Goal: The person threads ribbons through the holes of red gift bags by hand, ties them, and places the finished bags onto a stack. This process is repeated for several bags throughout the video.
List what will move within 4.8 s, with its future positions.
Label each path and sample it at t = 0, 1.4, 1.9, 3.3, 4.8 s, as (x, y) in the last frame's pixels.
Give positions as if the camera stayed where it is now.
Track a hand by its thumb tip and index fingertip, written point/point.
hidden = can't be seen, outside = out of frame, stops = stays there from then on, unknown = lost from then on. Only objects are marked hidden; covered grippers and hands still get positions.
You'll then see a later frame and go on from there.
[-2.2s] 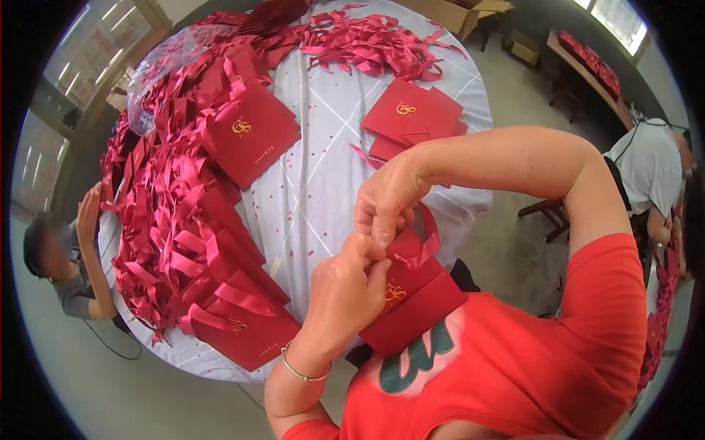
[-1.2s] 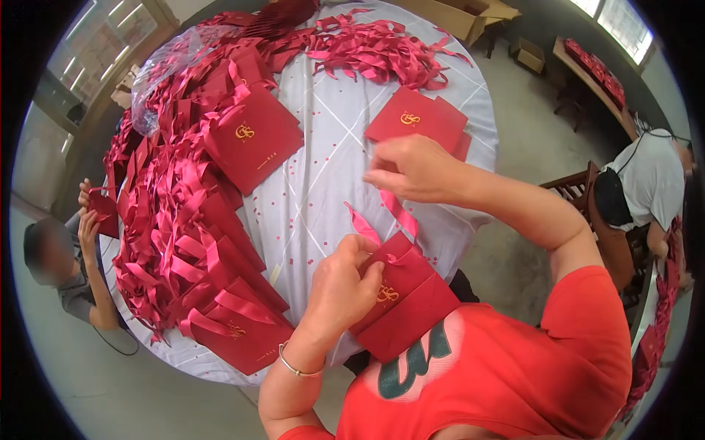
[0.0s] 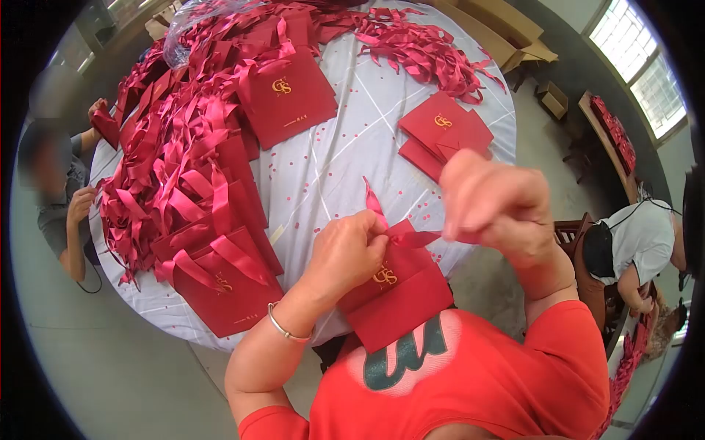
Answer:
red gift bag with gold logo: (394, 286) (401, 272) (397, 276) (418, 271) (422, 269)
pink satin ribbon: (416, 238) (387, 202) (385, 201) (408, 229) (407, 221)
left hand: (381, 237)/(376, 233) (357, 240)/(369, 244) (355, 240)/(371, 245) (381, 258)/(368, 251) (380, 248)/(383, 232)
right hand: (467, 235)/(465, 229) (407, 241)/(401, 231) (394, 248)/(389, 238) (378, 241)/(362, 237) (438, 230)/(445, 233)

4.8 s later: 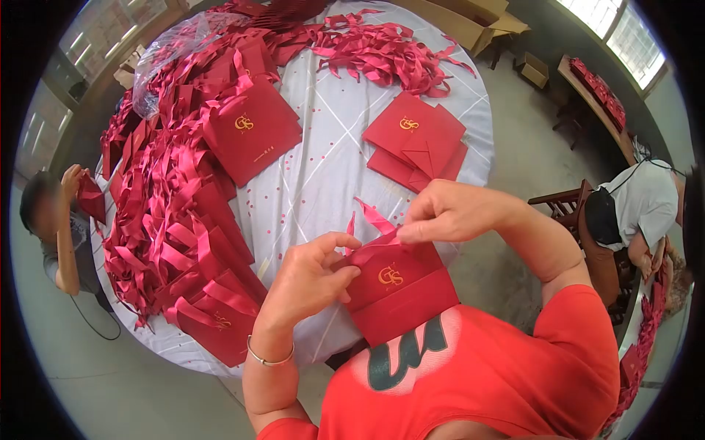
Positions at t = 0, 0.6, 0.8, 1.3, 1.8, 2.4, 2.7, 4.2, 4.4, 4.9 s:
pink satin ribbon: (377, 240) (381, 283) (382, 282) (378, 253) (378, 244) (377, 246) (376, 253) (384, 263) stops
left hand: (354, 270)/(356, 253) (354, 275)/(366, 268) (352, 285)/(367, 275) (357, 279)/(351, 275) (362, 269)/(345, 263) (364, 272)/(344, 265) (361, 274)/(348, 268) (364, 271)/(353, 258) (356, 268)/(355, 260) (355, 271)/(356, 263)
right hand: (409, 244)/(417, 245) (409, 281)/(407, 277) (410, 271)/(406, 270) (398, 246)/(408, 252) (382, 206)/(389, 206) (358, 222)/(369, 222) (354, 227)/(359, 221) (378, 238)/(367, 229) (390, 228)/(378, 228) (401, 194)/(391, 194)

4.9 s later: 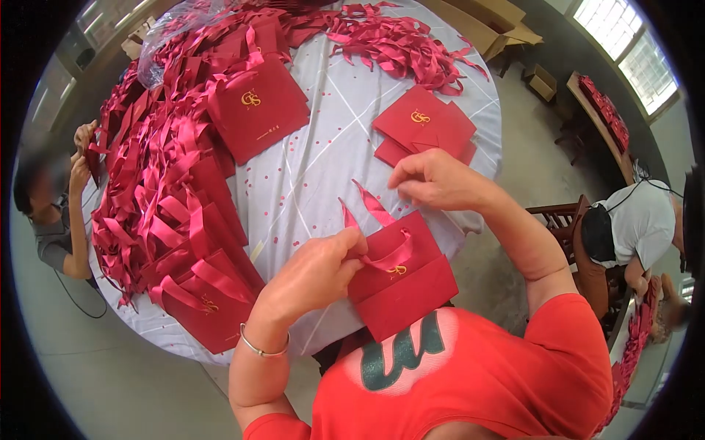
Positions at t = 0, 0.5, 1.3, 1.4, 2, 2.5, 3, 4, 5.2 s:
red gift bag with gold logo: (401, 277) (400, 277) (402, 276) (405, 276) (408, 283) (409, 282) (406, 281) (429, 216) (370, 279)
pink satin ribbon: (392, 255) (389, 250) (395, 249) (397, 250) (401, 254) (400, 261) (387, 237) (386, 174) (334, 184)
left hand: (356, 261)/(357, 253) (354, 257)/(357, 254) (363, 255)/(362, 251) (365, 256)/(363, 251) (365, 261)/(364, 256) (367, 270)/(369, 249) (363, 261)/(365, 246) (333, 211)/(333, 195) (315, 208)/(306, 214)
right hand: (409, 186)/(398, 185) (372, 187)/(379, 186) (343, 211)/(350, 208) (346, 208)/(352, 207) (346, 211)/(355, 209) (347, 202)/(347, 195) (354, 158)/(359, 153) (461, 220)/(454, 195) (362, 269)/(357, 231)

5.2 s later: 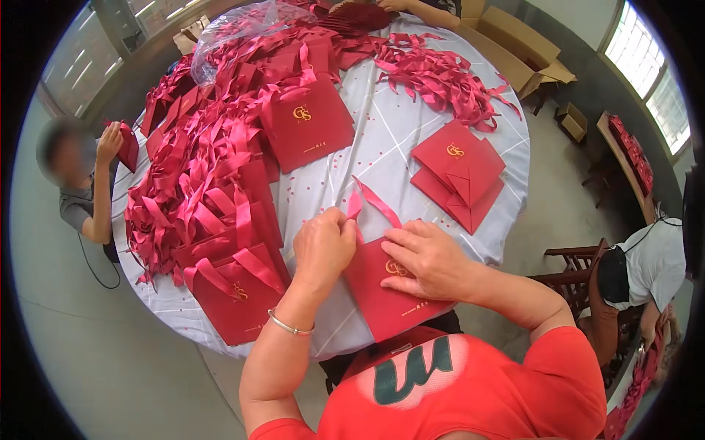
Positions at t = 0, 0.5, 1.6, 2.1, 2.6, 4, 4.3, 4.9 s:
red gift bag with gold logo: (394, 293) (392, 288) (389, 290) (443, 192) (388, 276) (407, 273) (413, 290) (416, 286)
pink satin ribbon: (372, 202) (373, 203) (369, 215) (362, 183) (361, 243) (381, 234) (397, 247) (406, 244)
left hand: (352, 222)/(343, 227) (351, 221)/(339, 221) (334, 231)/(327, 235) (314, 199)/(308, 190) (329, 231)/(320, 235) (364, 280)/(345, 260) (371, 273)/(353, 254) (376, 269)/(359, 254)
right hand: (389, 283)/(389, 247) (390, 283)/(387, 247) (393, 357)/(382, 289) (507, 156)/(488, 161) (449, 258)/(455, 235) (379, 210)/(391, 211) (405, 241)/(416, 241) (409, 215)/(421, 220)

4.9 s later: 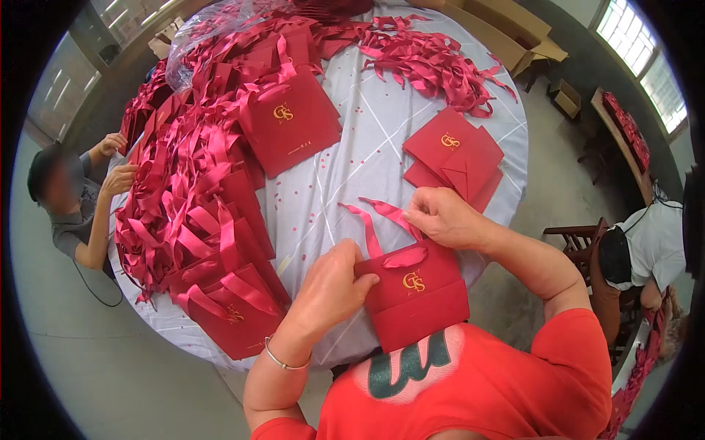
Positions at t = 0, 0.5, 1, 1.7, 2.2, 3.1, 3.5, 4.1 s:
red gift bag with gold logo: (415, 293) (413, 301) (420, 297) (426, 294) (425, 305) (453, 300) (363, 157) (396, 289)
pink satin ribbon: (403, 249) (402, 255) (394, 254) (379, 240) (401, 256) (403, 236) (310, 106) (371, 202)
left hand: (372, 277)/(354, 263) (373, 281)/(358, 263) (372, 281)/(359, 265) (373, 278)/(365, 263) (372, 279)/(367, 275) (376, 262)/(374, 257) (341, 240)/(338, 236) (366, 257)/(363, 245)
right hand: (404, 216)/(417, 221) (404, 216)/(413, 219) (366, 204)/(377, 201) (354, 195)/(367, 196) (467, 289)/(481, 293) (481, 291)/(470, 296) (436, 180)/(421, 154) (413, 321)/(406, 301)

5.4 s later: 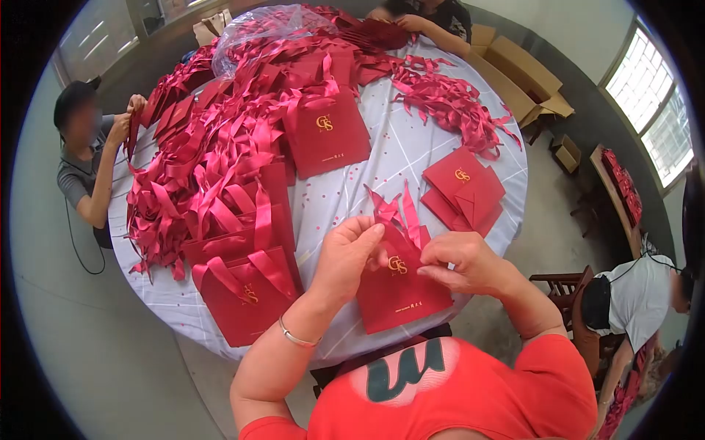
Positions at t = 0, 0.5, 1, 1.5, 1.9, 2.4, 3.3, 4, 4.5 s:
red gift bag with gold logo: (401, 284) (401, 284) (415, 277) (411, 282) (413, 276) (414, 271) (413, 275) stops
pink satin ribbon: (412, 220) (418, 263) (422, 263) (425, 263) (436, 249) (423, 246) (465, 271) (428, 250) (418, 251)
left hand: (379, 224)/(382, 229) (403, 246)/(402, 248) (395, 257)/(393, 240) (390, 252)/(388, 243) (397, 250)/(394, 251) (398, 250)/(395, 251) (400, 254)/(399, 253) stops
right hand: (425, 270)/(429, 261) (406, 239)/(404, 233) (512, 245)/(512, 238) (426, 267)/(427, 259) (436, 254)/(437, 245) (428, 252)/(427, 244) (438, 227)/(436, 215) (429, 253)/(431, 244) (423, 255)/(424, 249)

